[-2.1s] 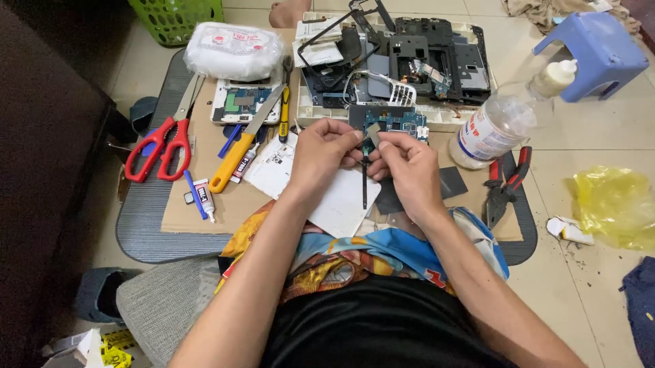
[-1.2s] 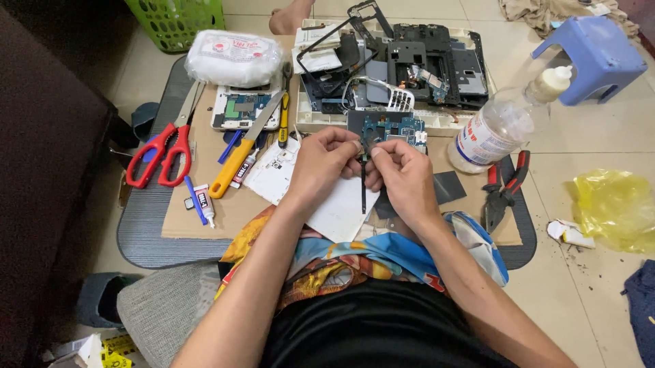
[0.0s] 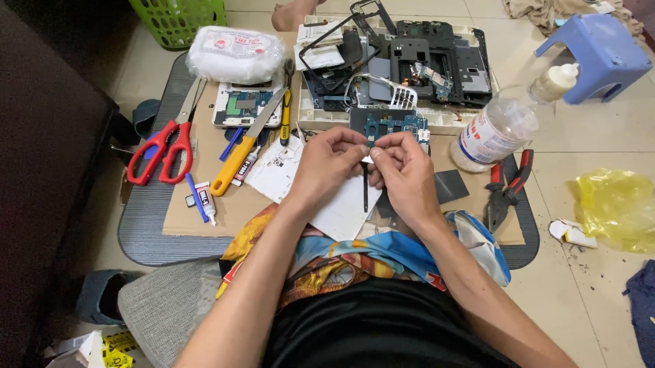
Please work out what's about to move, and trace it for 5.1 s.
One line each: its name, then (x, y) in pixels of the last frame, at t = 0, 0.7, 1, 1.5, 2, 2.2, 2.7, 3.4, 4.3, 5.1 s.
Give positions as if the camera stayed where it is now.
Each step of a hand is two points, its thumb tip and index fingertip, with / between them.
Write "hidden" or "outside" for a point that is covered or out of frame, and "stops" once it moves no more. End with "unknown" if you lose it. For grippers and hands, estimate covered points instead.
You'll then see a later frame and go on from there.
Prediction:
metal tweezers: hidden hidden (302, 143) (302, 144) (302, 136) (303, 136) (342, 149) (333, 147) (342, 151) hidden
small L-shaped metal shield: (368, 156) (367, 148) (373, 140) (369, 145) (369, 148) (369, 149) (368, 151) hidden (353, 150) (342, 155)
left hand: (362, 151)/(365, 143) (336, 128)/(340, 120) (287, 121)/(291, 115) (285, 126)/(279, 116) (307, 144)/(296, 127) (304, 146)/(297, 134) (358, 159)/(355, 156) (340, 154)/(340, 168) (347, 160)/(336, 156) (337, 166)/(331, 169)
right hand: (376, 153)/(376, 144) (375, 154)/(368, 143) (383, 148)/(377, 139) (381, 149)/(375, 140) (381, 149)/(372, 141) (377, 151)/(371, 135) (380, 147)/(370, 140) (403, 137)/(393, 134) (407, 157)/(399, 155) (385, 169)/(378, 167)

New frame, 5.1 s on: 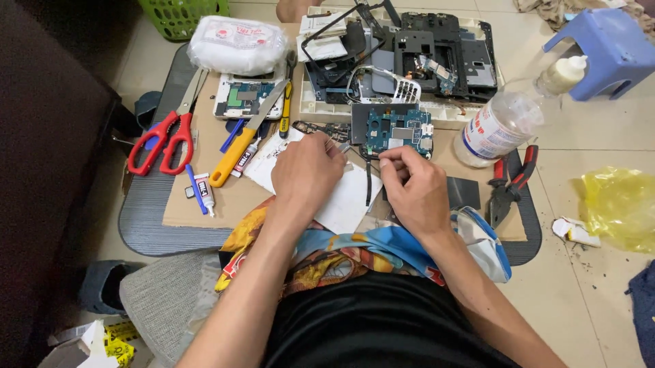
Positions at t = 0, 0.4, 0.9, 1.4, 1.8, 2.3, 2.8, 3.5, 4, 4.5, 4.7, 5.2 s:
white bag of cotton wool: (237, 45) (237, 45) (237, 45) (237, 45) (237, 45) (237, 45) (239, 46) (287, 80) (325, 93) (314, 97) (316, 99) (300, 93)
small L-shaped metal shield: (344, 148) (346, 163) stops
left hand: (339, 159)/(333, 163) (309, 119)/(314, 130) (324, 144)/(316, 146) (288, 138)/(287, 132) (282, 141)/(279, 133) (277, 122)/(277, 117) (275, 55)/(253, 44) (303, 112)/(299, 89) (352, 147)/(351, 122) (347, 105)/(344, 134) (352, 107)/(339, 132) (341, 95)/(326, 122)
right hand: (387, 163)/(380, 161) (378, 165)/(367, 154) (374, 166)/(366, 160) (378, 169)/(365, 156) (384, 172)/(364, 158) (390, 167)/(371, 157) (386, 169)/(377, 153) (361, 149)/(355, 145) (373, 136)/(368, 146) (367, 134)/(357, 137) (357, 147)/(346, 163) (357, 146)/(353, 167)

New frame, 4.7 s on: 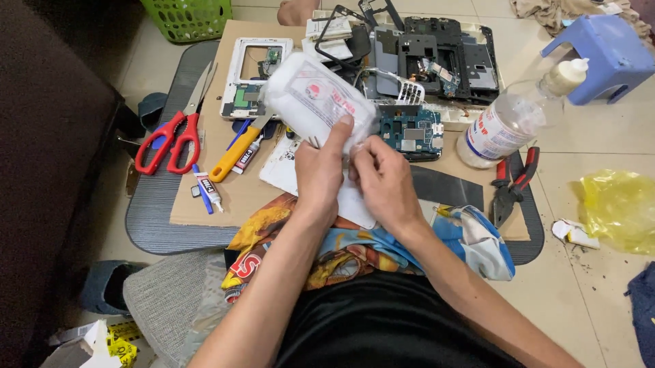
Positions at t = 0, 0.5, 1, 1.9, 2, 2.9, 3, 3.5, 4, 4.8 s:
white bag of cotton wool: (318, 101) (303, 96) (304, 89) (303, 93) (302, 92) (246, 65) (241, 62) stops
metal tweezers: (311, 142) (307, 140) (307, 137) (304, 137) (304, 137) (253, 98) (244, 91) (278, 100) (313, 110) (354, 124)
small cotton wad: hidden hidden hidden (357, 137) (357, 137) (378, 127) (369, 132) (368, 145) (388, 143) (398, 145)
left hand: (354, 110)/(341, 134) (345, 97)/(328, 124) (338, 99)/(326, 122) (331, 98)/(327, 118) (330, 101)/(328, 121) (263, 64)/(291, 83) (253, 57)/(276, 69) (232, 58)/(268, 68) (303, 91)/(336, 92) (351, 130)/(361, 125)
right hand: (359, 149)/(348, 165) (360, 148)/(356, 169) (365, 146)/(358, 168) (370, 146)/(356, 163) (369, 147)/(357, 163) (371, 145)/(378, 113) (372, 143)/(367, 126) (374, 142)/(366, 141) (395, 146)/(389, 135) (420, 147)/(415, 141)

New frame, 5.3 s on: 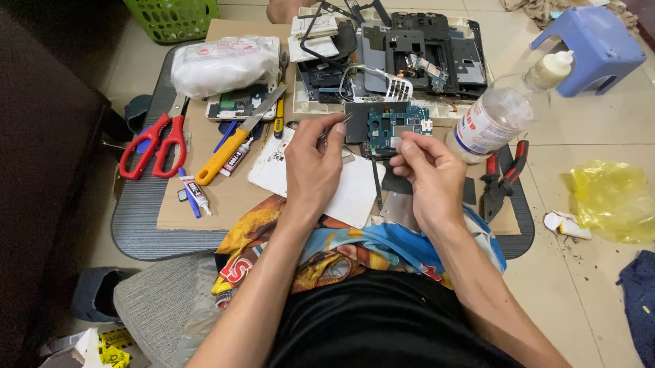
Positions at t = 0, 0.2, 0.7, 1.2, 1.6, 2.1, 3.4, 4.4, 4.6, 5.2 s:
metal tweezers: (337, 124) (343, 131) (355, 139) (358, 145) (360, 143) (361, 146) stops
small cotton wad: (397, 142) (393, 142) (394, 147) (388, 147) (388, 145) (387, 147) (395, 141) (385, 144) stops
left hand: (338, 126)/(345, 116) (344, 132)/(349, 122) (359, 142)/(361, 130) (364, 146)/(368, 135) (363, 145)/(367, 135) (366, 147)/(367, 139) (365, 149)/(367, 141) stops
right hand: (405, 142)/(405, 135) (398, 144)/(392, 140) (393, 149)/(391, 136) (387, 149)/(395, 145) (390, 150)/(383, 133) (387, 152)/(385, 138) (394, 145)/(396, 142) (385, 146)/(388, 141) stops

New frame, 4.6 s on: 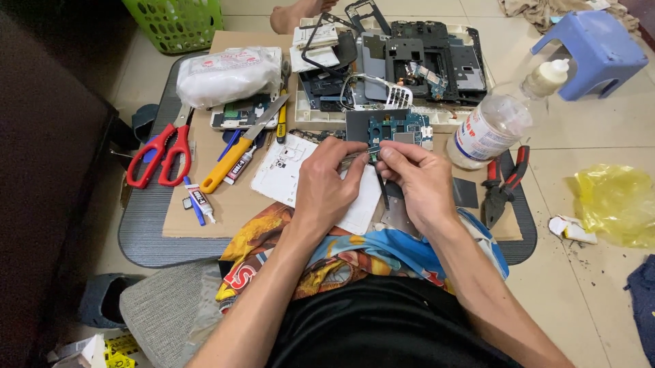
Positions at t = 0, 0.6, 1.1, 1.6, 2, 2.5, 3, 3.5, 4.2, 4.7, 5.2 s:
clear plastic bottle with nozzle: (499, 120) (499, 120) (499, 120) (499, 120) (499, 120) (499, 120) (499, 120) (501, 114) (467, 132) stops
metal tweezers: (361, 153) (361, 156) (362, 154) (361, 154) (361, 156) (362, 157) (355, 152) (361, 141) (367, 139) stops
small cotton wad: (382, 150) (382, 151) (380, 148) (381, 149) (382, 151) (381, 154) (374, 143) (381, 134) (387, 130) stops
left hand: (364, 156)/(366, 148) (366, 159)/(368, 150) (365, 155)/(367, 150) (365, 155)/(366, 148) (366, 159)/(367, 149) (367, 159)/(370, 153) (360, 153)/(360, 151) (367, 142)/(365, 141) (374, 139)/(371, 139) stops
right hand: (384, 153)/(384, 144) (386, 152)/(384, 144) (387, 150)/(384, 142) (388, 153)/(386, 143) (388, 154)/(383, 144) (387, 154)/(383, 145) (487, 144)/(520, 146) (466, 122)/(534, 97) (451, 161)/(462, 108) (455, 155)/(462, 110) (454, 151)/(463, 109)

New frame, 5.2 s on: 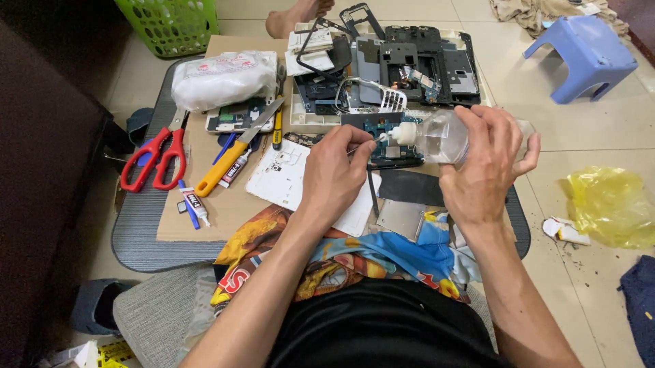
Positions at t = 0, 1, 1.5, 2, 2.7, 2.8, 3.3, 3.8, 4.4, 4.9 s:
clear plastic bottle with nozzle: (462, 137) (498, 125) stops
blue circuit board: (391, 145) (391, 145) (391, 145) (391, 145) (391, 145) (391, 145) (391, 145) (389, 139) (388, 135) (360, 134)
metal tweezers: (360, 146) (357, 147) (351, 153) (349, 158) (350, 161) (350, 161) (348, 158) (335, 151) (330, 151) (328, 148)
small cotton wad: (383, 137) (376, 138) (372, 144) (379, 151) (382, 148) (381, 147) (373, 144) (359, 135) (352, 135) (347, 133)
left hand: (370, 146)/(366, 146) (363, 147)/(360, 149) (359, 150)/(359, 148) (361, 157)/(362, 151) (366, 158)/(366, 152) (367, 159)/(367, 153) (362, 154)/(362, 150) (349, 147)/(348, 143) (341, 146)/(341, 143) (338, 143)/(337, 138)
right hand: (448, 155)/(456, 113) (466, 135)/(547, 120) (375, 156)/(388, 141) (384, 157)/(380, 147) (382, 154)/(382, 148) (382, 153)/(382, 147) (382, 148)/(399, 131) (387, 159)/(435, 121) (402, 145)/(435, 122) (390, 141)/(394, 144)

